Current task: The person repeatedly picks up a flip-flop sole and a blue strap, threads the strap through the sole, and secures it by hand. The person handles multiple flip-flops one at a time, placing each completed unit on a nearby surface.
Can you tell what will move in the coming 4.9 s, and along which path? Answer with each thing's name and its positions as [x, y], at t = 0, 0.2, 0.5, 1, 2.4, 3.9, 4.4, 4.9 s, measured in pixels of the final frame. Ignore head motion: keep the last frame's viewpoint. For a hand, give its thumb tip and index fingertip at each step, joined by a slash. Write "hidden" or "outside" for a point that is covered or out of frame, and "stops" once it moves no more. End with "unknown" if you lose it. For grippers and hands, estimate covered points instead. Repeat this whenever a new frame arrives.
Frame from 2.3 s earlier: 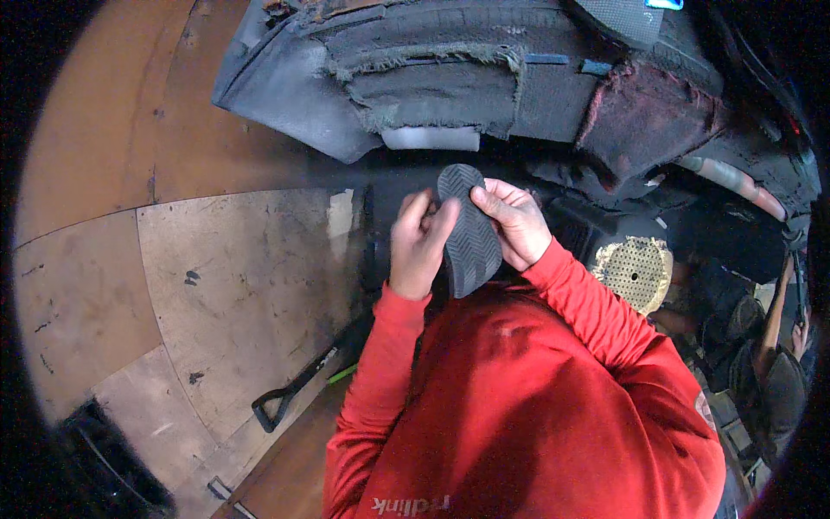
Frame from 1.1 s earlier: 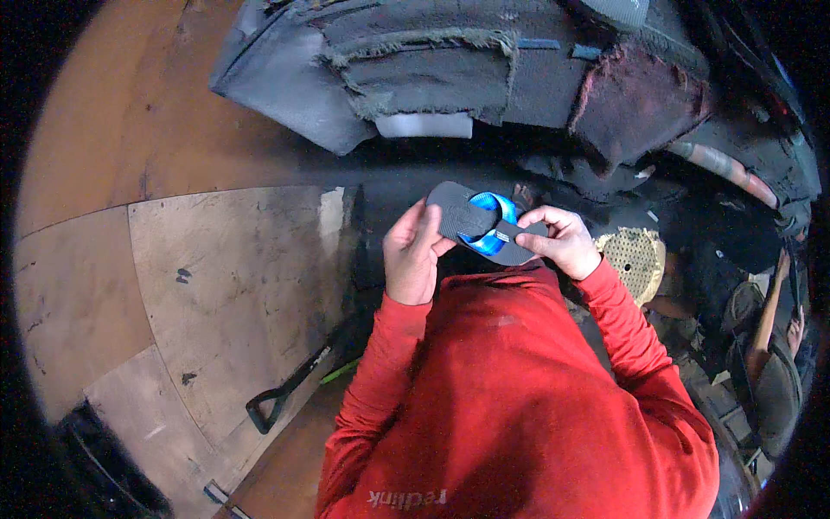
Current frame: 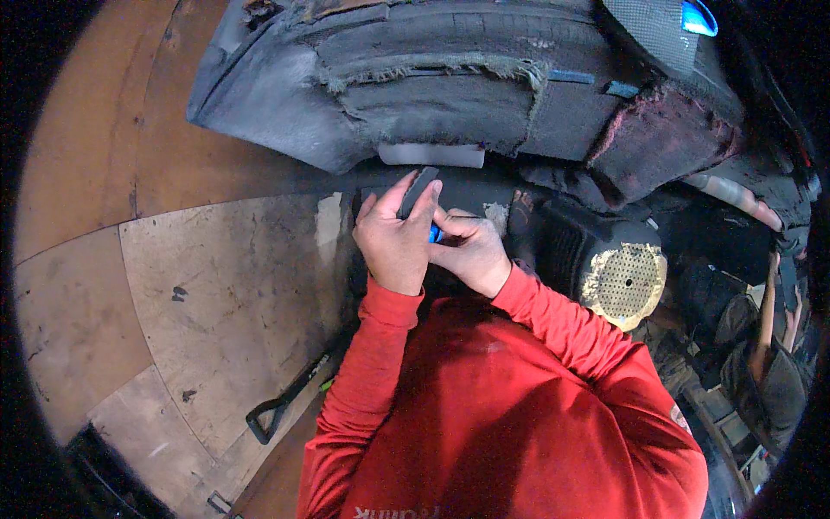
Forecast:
black flip-flop with blue strap: [425, 214] [445, 202] [440, 209] [477, 187] [417, 237] [465, 141] [478, 131] [455, 48]
left hand: [429, 189]/[414, 173] [453, 179]/[432, 169] [443, 198]/[429, 181] [453, 195]/[442, 177] [397, 288]/[374, 271] [458, 234]/[413, 179] [436, 142]/[461, 173] [469, 141]/[399, 73]
right hand: [418, 249]/[420, 207] [439, 231]/[437, 195] [442, 243]/[442, 193] [484, 224]/[465, 182] [437, 279]/[391, 263] [492, 262]/[544, 151] [515, 190]/[539, 113] [669, 126]/[709, 90]

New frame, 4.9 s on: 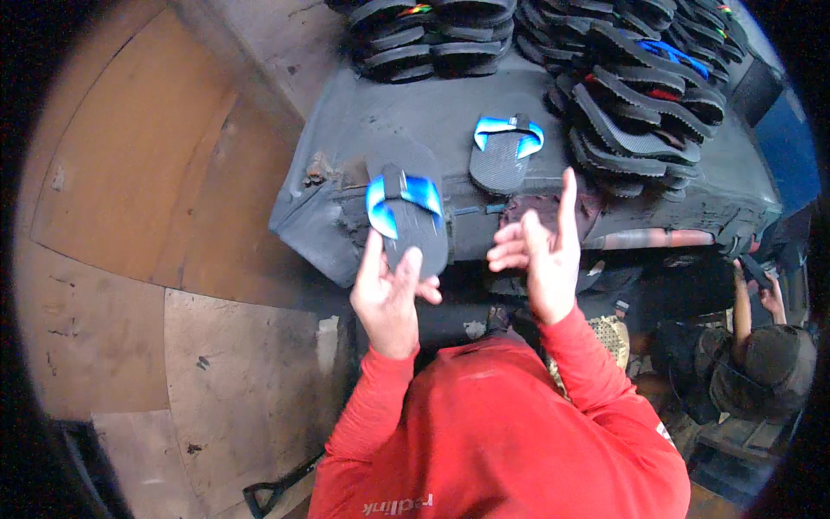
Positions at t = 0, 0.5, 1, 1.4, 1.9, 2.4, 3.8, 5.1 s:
black flip-flop with blue strap: [406, 208] [430, 165] stops
black flip-flop with blue strap: [504, 148] [476, 280] [426, 311] [422, 296] [419, 300] [408, 304] [427, 300] [407, 329]
left hand: [414, 251]/[383, 220] [360, 297]/[395, 256] [425, 305]/[412, 294] [427, 287]/[416, 280] [420, 290]/[410, 288] [407, 313]/[392, 297] [431, 294]/[419, 293] [417, 360]/[392, 337]
right hand: [519, 218]/[566, 179] [518, 317]/[501, 272] [431, 338]/[428, 307] [425, 323]/[417, 299] [421, 330]/[413, 308] [424, 333]/[418, 305] [438, 294]/[430, 299] [418, 322]/[409, 303]

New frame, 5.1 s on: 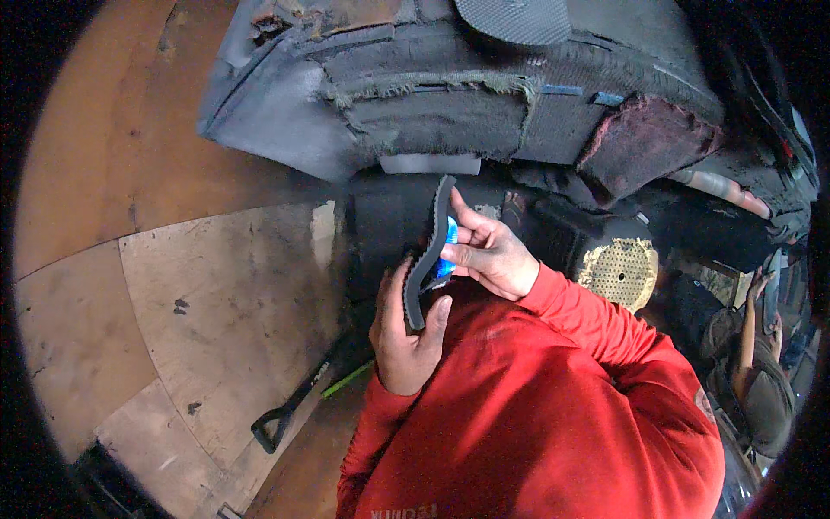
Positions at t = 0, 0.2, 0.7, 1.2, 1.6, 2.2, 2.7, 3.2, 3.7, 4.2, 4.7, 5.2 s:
black flip-flop with blue strap: [432, 252] [426, 231] [441, 209] [451, 200] [420, 245] [441, 241] [431, 239] [454, 212] [437, 219] [427, 255] [449, 235] [450, 218]
left hand: [446, 298]/[410, 261] [445, 261]/[403, 227] [449, 200]/[429, 187] [434, 194]/[426, 191] [409, 274]/[387, 251] [439, 270]/[407, 229] [445, 218]/[427, 191] [463, 229]/[445, 194] [442, 211]/[428, 185] [435, 228]/[429, 216] [453, 219]/[458, 199] [461, 230]/[441, 196]
right hand: [445, 237]/[432, 207] [439, 216]/[421, 195] [458, 201]/[442, 201] [464, 186]/[460, 198] [439, 248]/[445, 203] [448, 256]/[446, 193] [444, 248]/[426, 203] [459, 230]/[446, 210] [434, 258]/[424, 219] [438, 250]/[419, 218] [455, 232]/[441, 202] [461, 241]/[450, 208]

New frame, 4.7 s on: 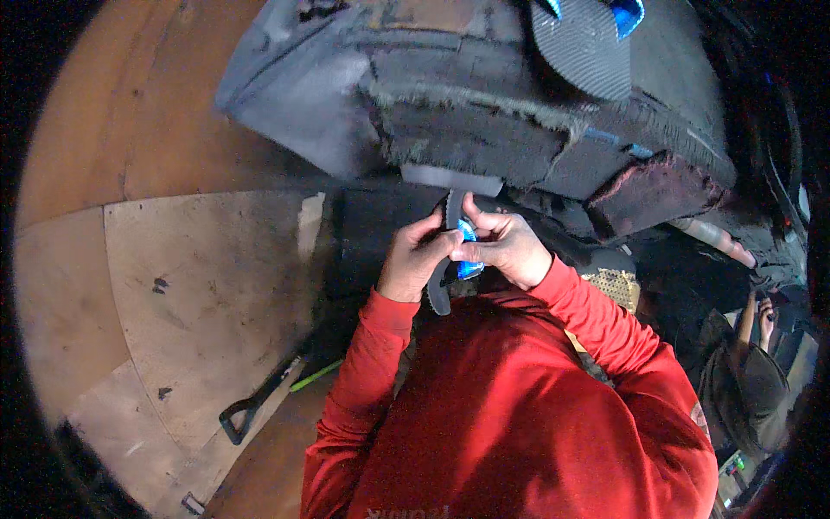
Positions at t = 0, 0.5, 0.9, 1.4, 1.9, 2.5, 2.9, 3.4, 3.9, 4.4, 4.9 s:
black flip-flop with blue strap: [450, 249] [455, 233] [444, 229] [433, 265] [462, 222] [442, 228] [460, 219] [441, 229] [440, 222] [439, 233] [441, 239]
left hand: [457, 233]/[463, 213] [466, 247]/[449, 209] [451, 220]/[441, 200] [449, 230]/[442, 224] [458, 245]/[450, 206] [446, 214]/[435, 201] [464, 198]/[455, 190] [433, 250]/[417, 223] [452, 218]/[434, 202] [437, 248]/[424, 229] [436, 260]/[424, 241]
right hand: [458, 247]/[446, 215] [460, 256]/[456, 223] [437, 263]/[430, 233] [450, 253]/[433, 236] [470, 250]/[455, 218] [438, 266]/[431, 238] [465, 243]/[456, 220] [484, 234]/[491, 207] [463, 202]/[438, 202] [467, 220]/[441, 221] [462, 223]/[442, 218]

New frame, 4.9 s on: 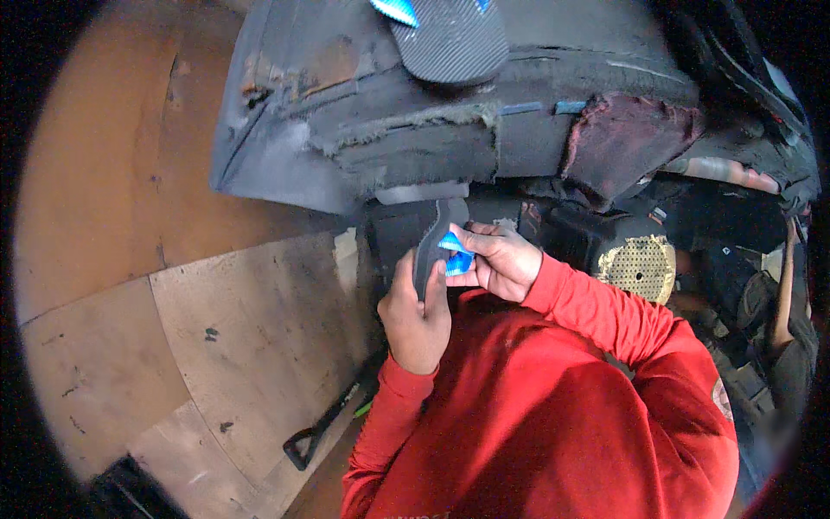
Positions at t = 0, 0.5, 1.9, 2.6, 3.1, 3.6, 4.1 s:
black flip-flop with blue strap: [440, 248] [441, 249] [445, 256] [453, 248] [437, 255] [452, 255] [452, 231]
left hand: [436, 268]/[423, 253] [454, 253]/[431, 212] [455, 228]/[458, 209] [459, 272]/[444, 224] [439, 242]/[433, 217] [464, 216]/[464, 209] [457, 241]/[429, 208]
right hand: [456, 228]/[440, 228] [448, 255]/[430, 225] [458, 229]/[440, 218] [465, 284]/[451, 219] [441, 293]/[427, 213] [456, 230]/[445, 215] [457, 254]/[445, 231]

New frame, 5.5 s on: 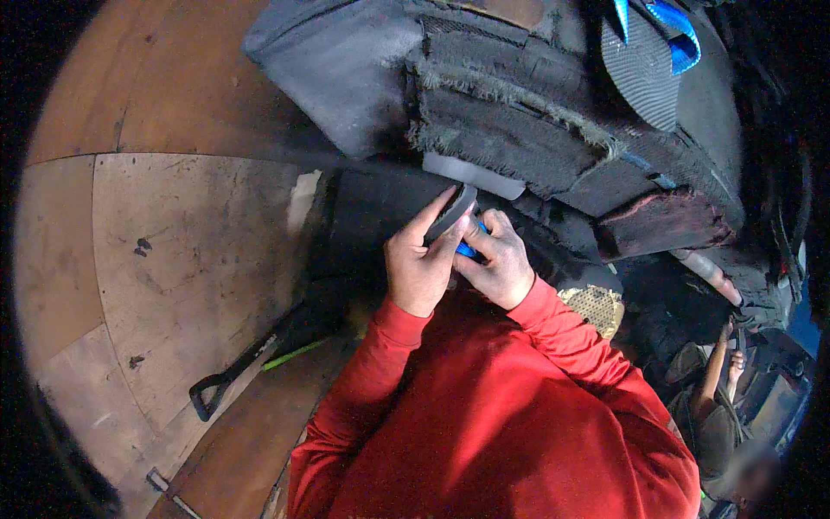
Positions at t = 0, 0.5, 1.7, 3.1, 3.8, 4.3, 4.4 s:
black flip-flop with blue strap: [456, 227] [452, 236] [456, 209] [466, 214] [477, 213] [471, 208] [480, 212]
left hand: [459, 221]/[450, 191] [462, 208]/[442, 204] [455, 215]/[444, 187] [467, 220]/[456, 191] [472, 206]/[468, 191] [474, 208]/[462, 187] [473, 205]/[461, 188]
right hand: [448, 263]/[452, 223] [444, 275]/[430, 239] [448, 248]/[452, 217] [465, 253]/[464, 223] [483, 256]/[476, 212] [461, 249]/[467, 215] [471, 249]/[469, 213]

